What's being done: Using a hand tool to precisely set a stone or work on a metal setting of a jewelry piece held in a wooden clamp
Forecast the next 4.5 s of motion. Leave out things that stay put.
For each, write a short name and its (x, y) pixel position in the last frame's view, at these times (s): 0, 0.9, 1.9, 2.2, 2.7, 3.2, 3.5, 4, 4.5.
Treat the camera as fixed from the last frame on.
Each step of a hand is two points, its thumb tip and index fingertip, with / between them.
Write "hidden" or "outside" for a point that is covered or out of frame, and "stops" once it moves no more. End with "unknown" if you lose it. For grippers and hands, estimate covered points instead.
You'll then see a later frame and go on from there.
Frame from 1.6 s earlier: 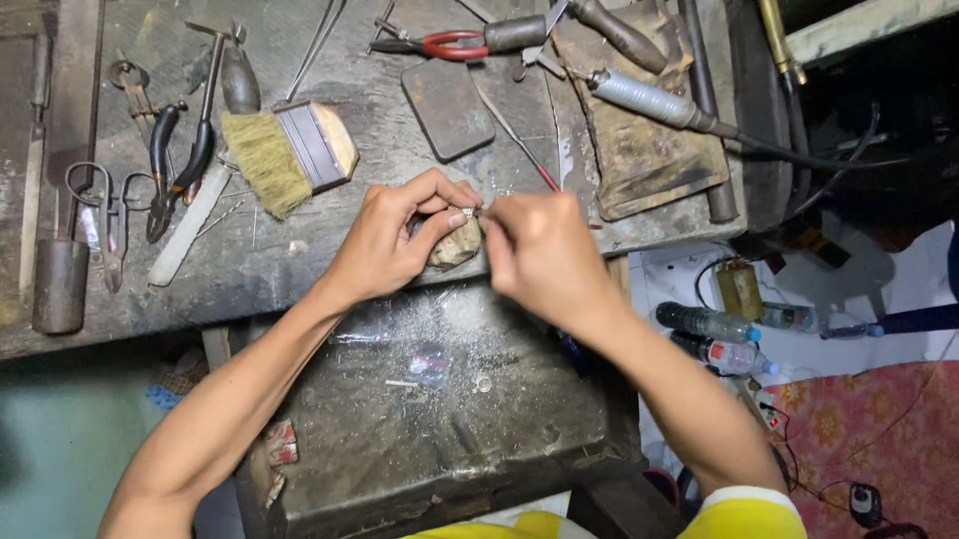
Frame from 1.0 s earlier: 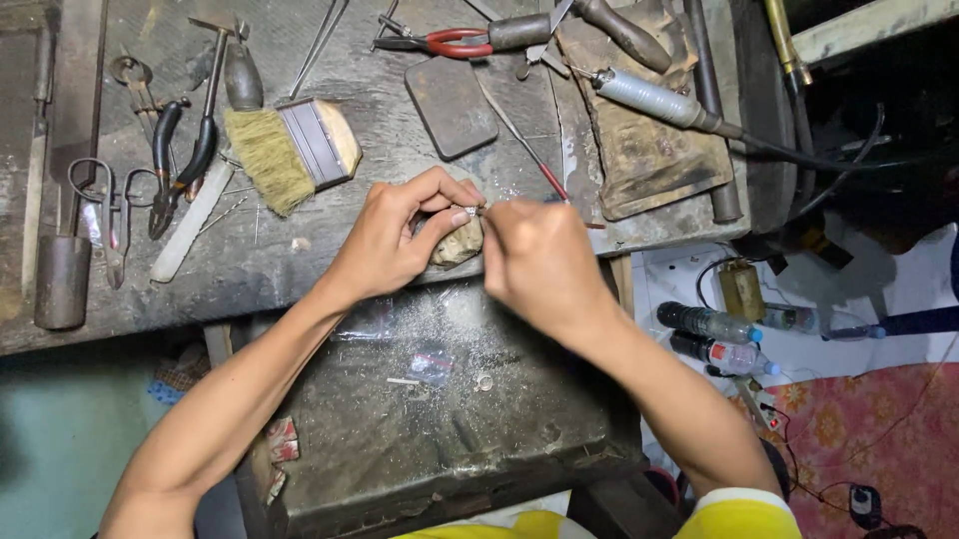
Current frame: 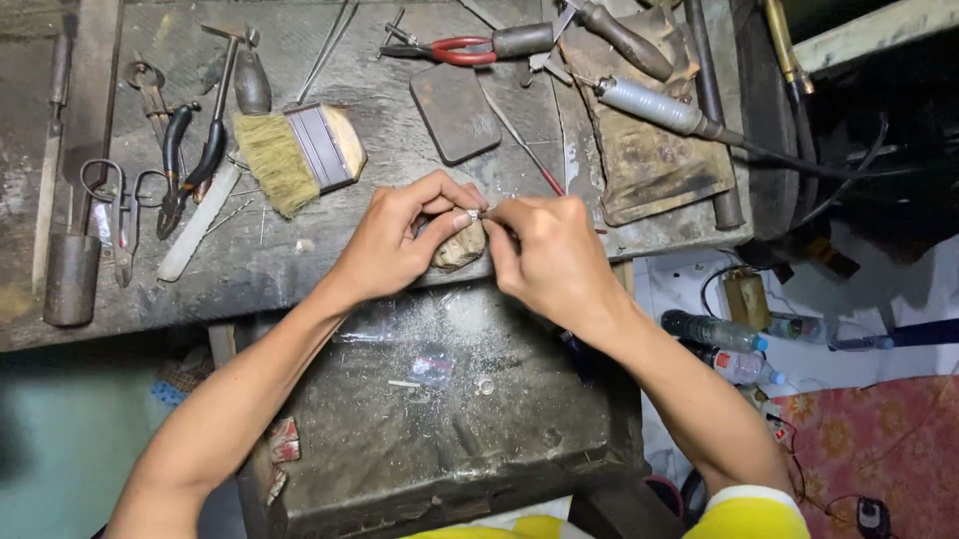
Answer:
wooden-handled graver tool: (496, 223) (532, 267) (518, 268) (516, 268) (514, 267) (515, 255) (516, 254) (515, 252) hidden
right hand: (500, 227)/(495, 236) (513, 232)/(509, 220) (500, 246)/(497, 231) (498, 248)/(495, 235) (498, 251)/(492, 234) (497, 233)/(480, 219) (497, 230)/(480, 221) (497, 227)/(481, 222) (495, 236)/(482, 236)

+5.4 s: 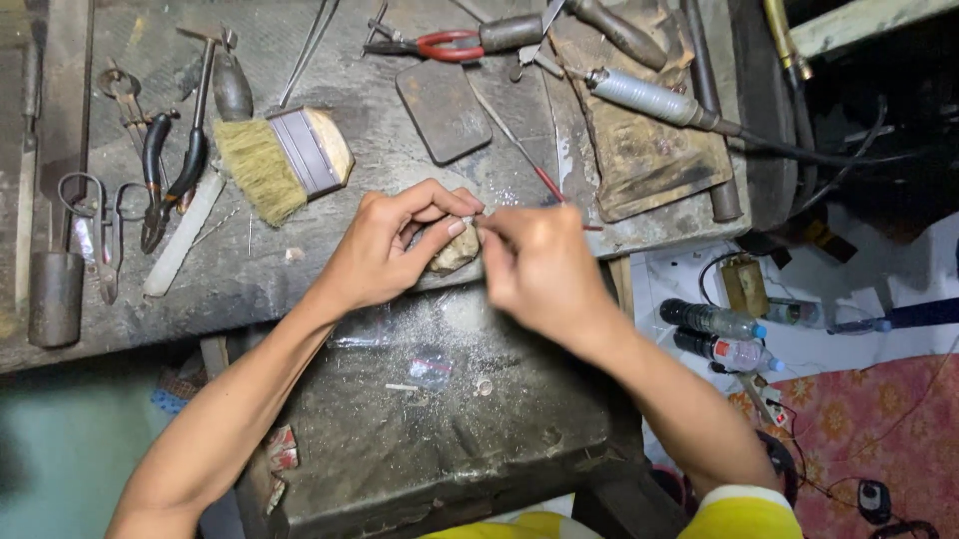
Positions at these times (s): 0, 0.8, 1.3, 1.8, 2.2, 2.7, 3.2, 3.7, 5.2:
wooden-handled graver tool: hidden (491, 223) (496, 229) (502, 236) (507, 241) (511, 246) (513, 245) (512, 243) hidden
right hand: (490, 242)/(478, 244) (490, 232)/(488, 244) (489, 240)/(487, 253) (487, 237)/(487, 246) (493, 236)/(473, 228) (491, 232)/(470, 228) (491, 228)/(470, 225) (491, 227)/(471, 223) (490, 234)/(486, 245)

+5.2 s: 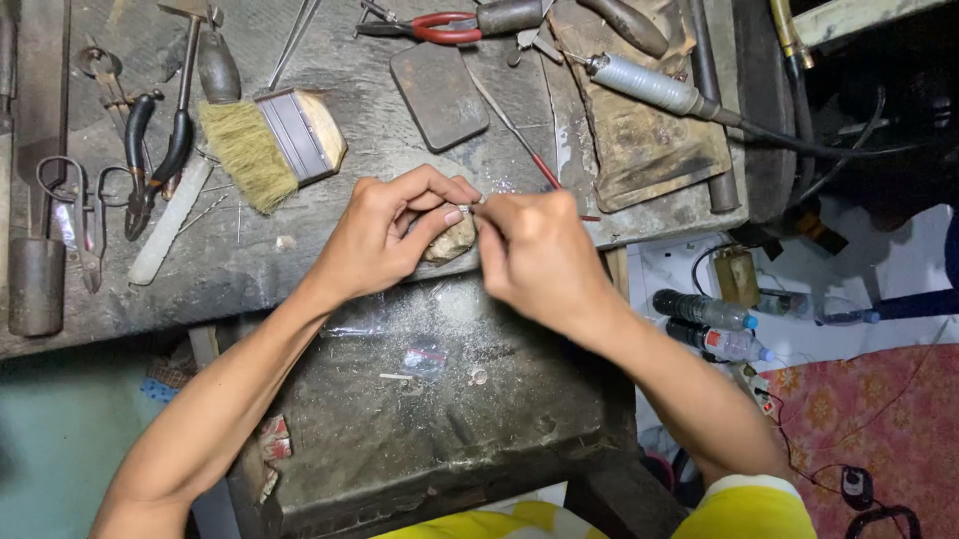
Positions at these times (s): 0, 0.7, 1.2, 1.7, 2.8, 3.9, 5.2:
wooden-handled graver tool: hidden (495, 219) (498, 209) hidden hidden (511, 231) (512, 240)

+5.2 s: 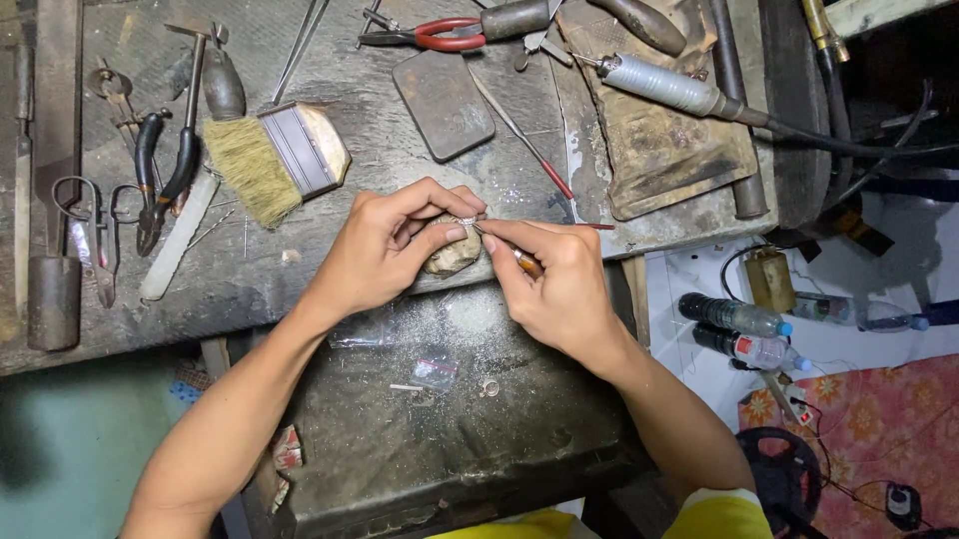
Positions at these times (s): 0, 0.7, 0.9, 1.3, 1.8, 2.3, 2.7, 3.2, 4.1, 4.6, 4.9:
wooden-handled graver tool: (517, 255) (518, 249) (508, 250) (505, 249) (505, 242) (505, 235) (508, 240) (514, 248) (517, 248) (503, 240) (499, 236)
right hand: (496, 237)/(473, 236) (493, 233)/(478, 234) (495, 236)/(477, 240) (494, 241)/(481, 246) (497, 249)/(487, 256) (493, 241)/(493, 255) (496, 248)/(492, 262) (493, 237)/(474, 234) (494, 234)/(472, 231) (494, 233)/(481, 240) (494, 240)/(486, 252)

